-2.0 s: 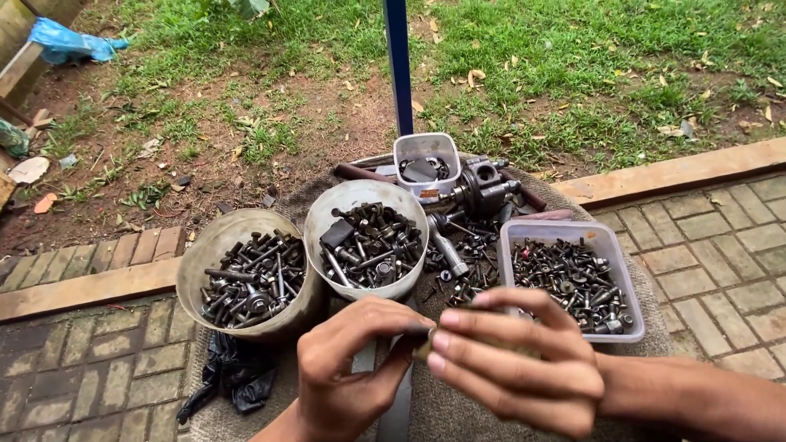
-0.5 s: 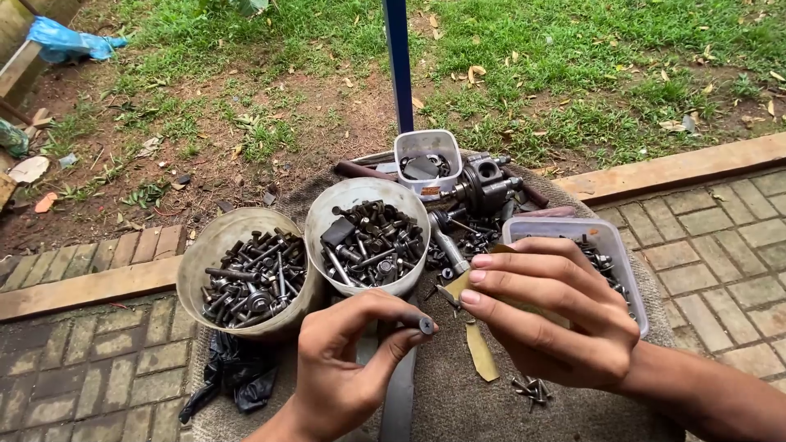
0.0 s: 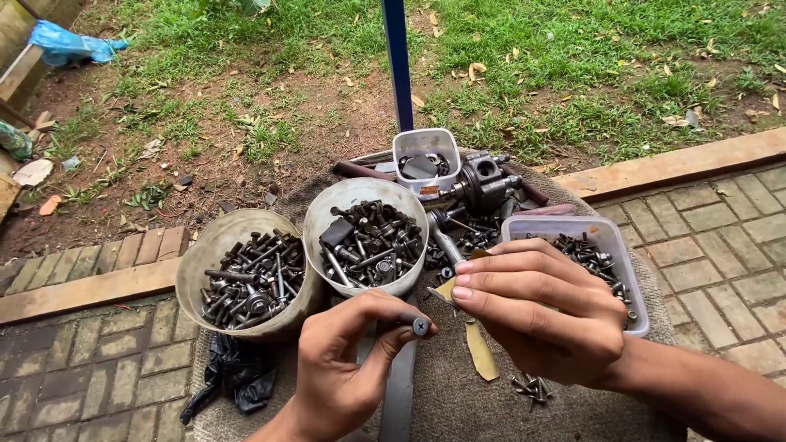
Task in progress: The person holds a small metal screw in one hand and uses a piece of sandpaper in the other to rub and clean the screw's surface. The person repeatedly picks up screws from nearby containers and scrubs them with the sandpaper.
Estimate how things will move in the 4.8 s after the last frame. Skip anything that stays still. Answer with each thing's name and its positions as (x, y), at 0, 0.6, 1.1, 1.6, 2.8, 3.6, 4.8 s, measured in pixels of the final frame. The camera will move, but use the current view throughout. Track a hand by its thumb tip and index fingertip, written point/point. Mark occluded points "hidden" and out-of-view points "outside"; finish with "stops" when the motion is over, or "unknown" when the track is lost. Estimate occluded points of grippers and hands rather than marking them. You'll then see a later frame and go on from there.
yellow sandpaper sheet: (489, 290) (479, 323) (478, 311) (482, 310) (480, 310) (484, 295) (476, 305)
right hand: (478, 312)/(456, 298) (467, 341)/(444, 328) (473, 331)/(444, 315) (471, 334)/(440, 322) (492, 370)/(426, 340) (472, 319)/(439, 309) (473, 348)/(426, 332)

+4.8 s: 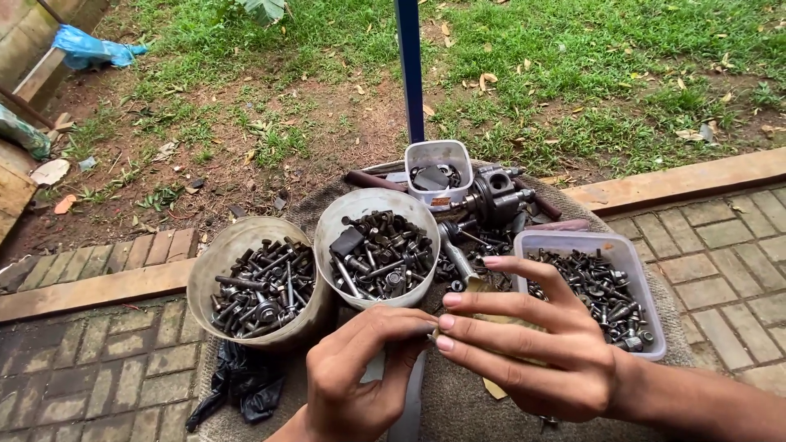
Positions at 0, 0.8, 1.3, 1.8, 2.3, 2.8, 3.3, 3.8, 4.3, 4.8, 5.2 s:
small metal screw: (434, 334) (434, 327) (442, 328) (437, 325) (434, 323) (435, 337) (446, 346) (444, 362) (447, 365) (450, 375) (450, 380)
yellow sandpaper sheet: (491, 322) (490, 289) (466, 307) (461, 298) (456, 289) (462, 284) (461, 301) (462, 297) (475, 287) (476, 284) (477, 295)
left hand: (423, 330)/(432, 328) (422, 321)/(433, 317) (432, 326)/(434, 319) (427, 328)/(432, 321) (423, 326)/(430, 320) (422, 331)/(435, 334) (438, 350)/(443, 348) (432, 351)/(438, 355) (425, 354)/(438, 359) (434, 362)/(444, 368) (440, 364)/(441, 371)
right hand: (487, 366)/(439, 347) (478, 314)/(451, 300) (461, 321)/(452, 310) (459, 301)/(445, 295) (458, 316)/(446, 308) (469, 314)/(456, 309) (471, 343)/(460, 334) (484, 366)/(463, 358) (498, 389)/(462, 357) (494, 378)/(461, 349) (505, 403)/(467, 369)

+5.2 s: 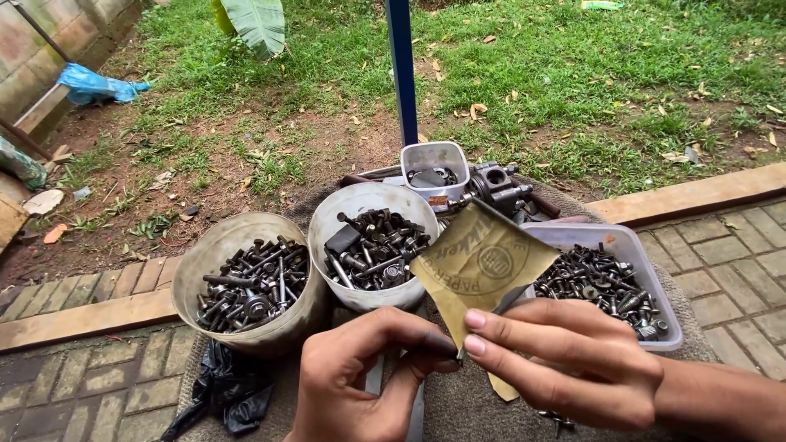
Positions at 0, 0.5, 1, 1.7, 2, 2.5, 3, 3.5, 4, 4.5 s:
small metal screw: (456, 360) (452, 353) (449, 347) (448, 343) (450, 341) (453, 338) (456, 335) (455, 336) stops
yellow sandpaper sheet: (481, 264) (489, 261) (487, 258) (490, 260) (488, 281) (488, 265) (468, 251) (461, 262) (473, 251) (463, 261)
left hand: (444, 344)/(446, 350) (443, 345)/(442, 346) (442, 343)/(436, 341) (442, 342)/(437, 347) (440, 341)/(435, 349) (442, 341)/(440, 348) (447, 336)/(446, 333) (451, 340)/(446, 334) (445, 330)/(442, 331) (454, 341)/(446, 335)
right hand: (519, 381)/(474, 347) (519, 366)/(474, 341) (518, 371)/(471, 335) (525, 384)/(471, 343) (520, 402)/(470, 363) (523, 379)/(473, 344) (496, 333)/(479, 318) (466, 348)/(464, 325) (481, 320)/(473, 310) (475, 337)/(470, 326)

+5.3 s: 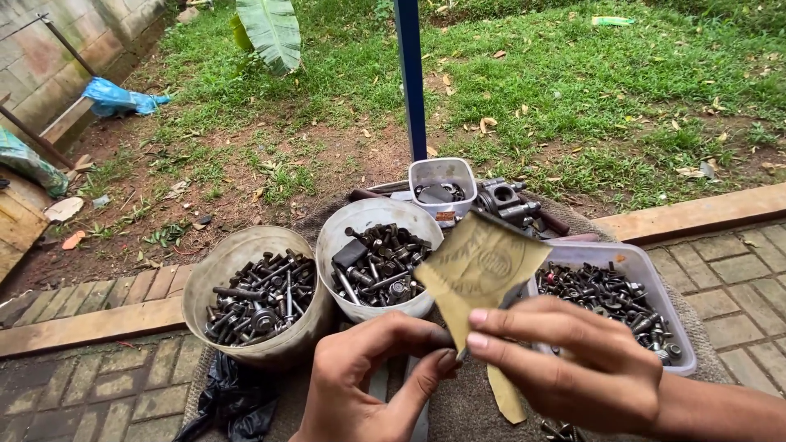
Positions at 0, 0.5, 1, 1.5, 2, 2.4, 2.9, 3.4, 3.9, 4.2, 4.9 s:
small metal screw: (454, 354) (457, 360) (457, 357) (456, 354) (455, 351) (451, 351) hidden hidden hidden (439, 333) (432, 309)
yellow sandpaper sheet: (480, 268) (490, 273) (490, 289) (488, 316) (507, 261) (500, 270) (496, 294) (495, 295) (498, 288) (509, 247) (464, 279)
left hand: (451, 352)/(445, 353) (458, 358)/(445, 357) (448, 358)/(439, 358) (445, 357)/(444, 350) (449, 352)/(443, 356) (448, 353)/(439, 358) (443, 353)/(446, 353) (442, 354)/(446, 361) (438, 346)/(446, 363) (428, 323)/(440, 347) (428, 314)/(434, 315)
right hand: (504, 364)/(474, 343) (524, 392)/(472, 354) (520, 418)/(472, 377) (507, 418)/(476, 379) (534, 384)/(483, 345) (521, 379)/(473, 350) (532, 378)/(477, 356) (532, 405)/(484, 373) (519, 379)/(473, 365) (518, 307)/(510, 296) (477, 278)/(487, 270)

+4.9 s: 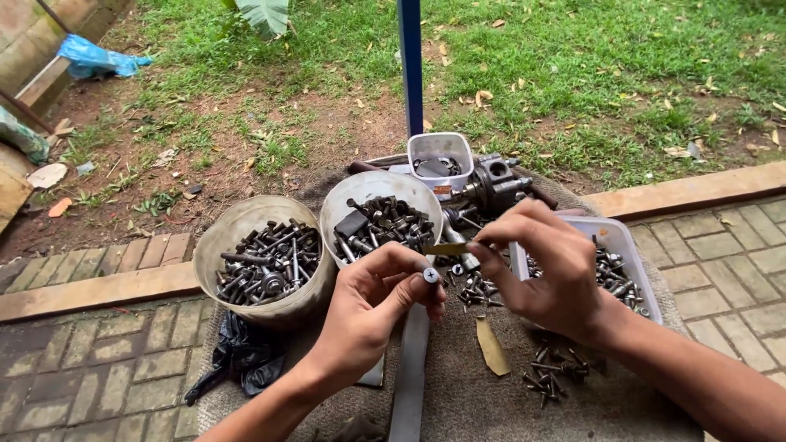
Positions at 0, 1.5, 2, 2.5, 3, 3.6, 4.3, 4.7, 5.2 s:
small metal screw: (431, 275) (444, 274) stops
yellow sandpaper sheet: (461, 249) (497, 246) (491, 268) (504, 290) (500, 277) (499, 280) (503, 285) stops
left hand: (428, 279)/(433, 280) (437, 284)/(435, 270) (443, 294)/(439, 282) (444, 285)/(439, 271) stops
right hand: (472, 248)/(481, 241) (487, 296)/(465, 273) (466, 302)/(461, 292) (477, 292)/(463, 276) (479, 290)/(451, 282) (482, 297)/(453, 282) (492, 303)/(452, 288) (483, 290)/(453, 281) (505, 321)/(453, 293)

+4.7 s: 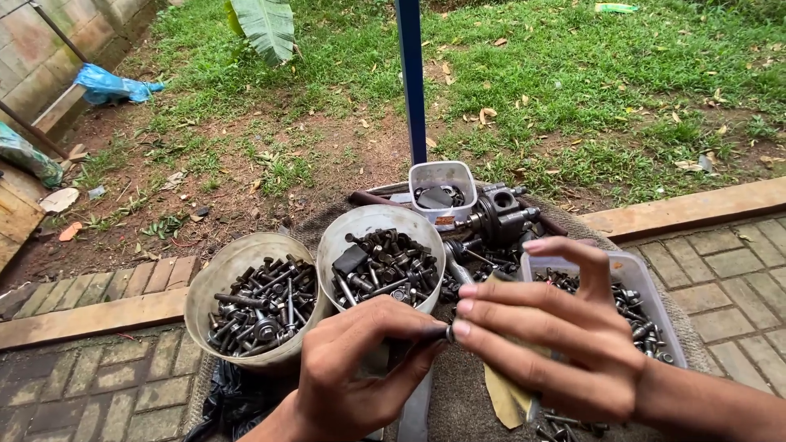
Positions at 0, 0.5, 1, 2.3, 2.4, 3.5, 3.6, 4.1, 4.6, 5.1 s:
small metal screw: (448, 334) (448, 333) (449, 333) (444, 330) (440, 327) (434, 315) (436, 316) (446, 324) stops
yellow sandpaper sheet: (508, 344) (509, 347) (509, 347) (515, 328) (525, 329) (502, 327) (501, 331) (507, 335) (505, 326) (506, 327)
left hand: (441, 343)/(439, 329) (440, 338)/(439, 328) (440, 339)/(439, 330) (437, 335)/(444, 325) (433, 331)/(441, 322) (430, 319)/(434, 310) (431, 321)/(433, 309) (438, 329)/(437, 322) (441, 335)/(443, 328) (441, 335)/(443, 331)
right hand: (487, 350)/(454, 337) (511, 393)/(454, 350) (502, 383)/(454, 352) (483, 308)/(469, 302) (489, 311)/(476, 302) (484, 332)/(470, 310) (480, 332)/(467, 312) (487, 361)/(449, 339) (478, 342)/(450, 327) (503, 362)/(452, 329)

